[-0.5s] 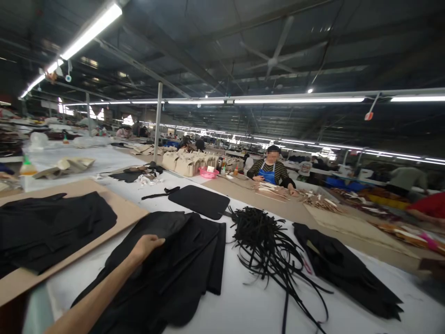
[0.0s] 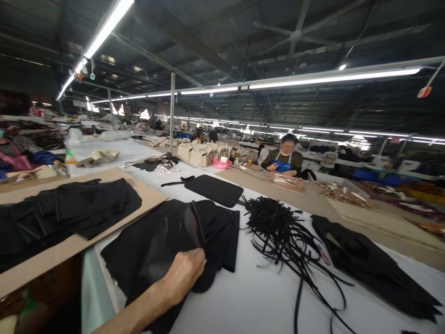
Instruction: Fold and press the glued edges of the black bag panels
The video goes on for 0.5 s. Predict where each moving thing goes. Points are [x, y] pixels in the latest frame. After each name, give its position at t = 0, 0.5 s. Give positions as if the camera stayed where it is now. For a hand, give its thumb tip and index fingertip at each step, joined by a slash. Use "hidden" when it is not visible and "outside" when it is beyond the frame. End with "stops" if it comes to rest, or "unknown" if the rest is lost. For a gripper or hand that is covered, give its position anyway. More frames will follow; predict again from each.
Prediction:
thin black lining sheet: [165, 249] [174, 274]
left hand: [205, 260]/[203, 271] [211, 330]/[209, 330]

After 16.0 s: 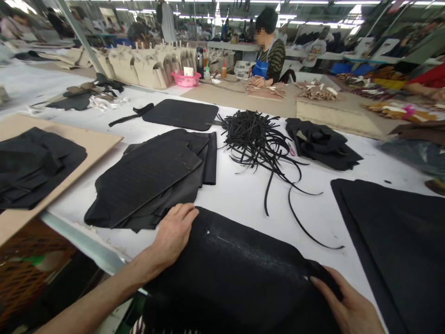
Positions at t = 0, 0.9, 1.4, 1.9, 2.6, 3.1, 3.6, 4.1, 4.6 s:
black bag panel with slot: [236, 283] [239, 270] [256, 273] [249, 283] stops
narrow black strip: [300, 224] [300, 224] [294, 232] [278, 244] [251, 264] [251, 259] [256, 261] stops
right hand: [316, 280]/[317, 268] [335, 286]/[330, 294] [306, 243]/[302, 248] [296, 303]/[285, 302] [322, 296]/[314, 304] [315, 286]/[319, 305] [310, 286]/[314, 305] [309, 288]/[313, 302] [310, 284]/[316, 303]

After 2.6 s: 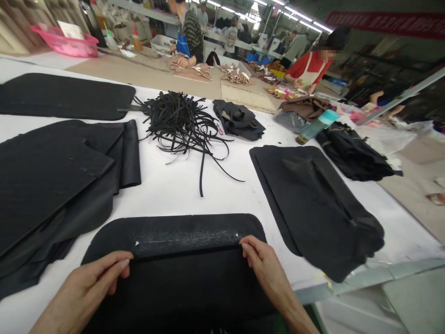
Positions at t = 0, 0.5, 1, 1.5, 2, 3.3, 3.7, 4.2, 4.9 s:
narrow black strip: [202, 173] [202, 173] [202, 173] [202, 173] [202, 173] [202, 173] [202, 173] [197, 173] [200, 236]
left hand: [126, 263]/[129, 262] [135, 254]/[125, 269] [132, 250]/[127, 264] [131, 247]/[127, 260] [131, 248]/[122, 260] [130, 284]/[156, 254] [93, 281]/[127, 254] [153, 245]/[174, 232] [137, 239]/[143, 245]
right hand: [245, 243]/[241, 253] [241, 238]/[245, 250] [239, 239]/[243, 251] [238, 241]/[242, 250] [238, 238]/[244, 249] [241, 260]/[223, 246] [240, 243]/[239, 246] [204, 202]/[199, 205] [244, 231]/[243, 241]

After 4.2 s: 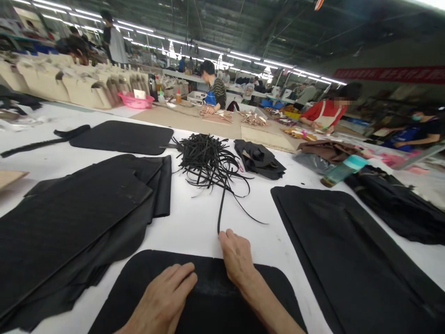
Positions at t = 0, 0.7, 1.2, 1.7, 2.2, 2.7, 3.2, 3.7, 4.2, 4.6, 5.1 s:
narrow black strip: [221, 209] [223, 285] [221, 281] [217, 279] [215, 280] [215, 278] [215, 279] [215, 277] [210, 277] [214, 278] [210, 281]
left hand: [179, 286]/[200, 275] [167, 275]/[171, 283] [166, 271]/[160, 280] [159, 271]/[158, 279] [159, 272]/[156, 280] [157, 284]/[171, 278] [151, 292]/[175, 278] [173, 290]/[192, 276] [190, 300]/[210, 278] [170, 303]/[183, 277] [134, 301]/[161, 278]
right hand: [228, 243]/[222, 245] [274, 290]/[272, 304] [267, 287]/[269, 294] [262, 285]/[266, 290] [263, 281]/[265, 294] [264, 282]/[267, 295] [264, 284]/[269, 299] [250, 288]/[239, 277] [226, 302]/[213, 279] [263, 308]/[243, 287] [273, 309]/[255, 288]

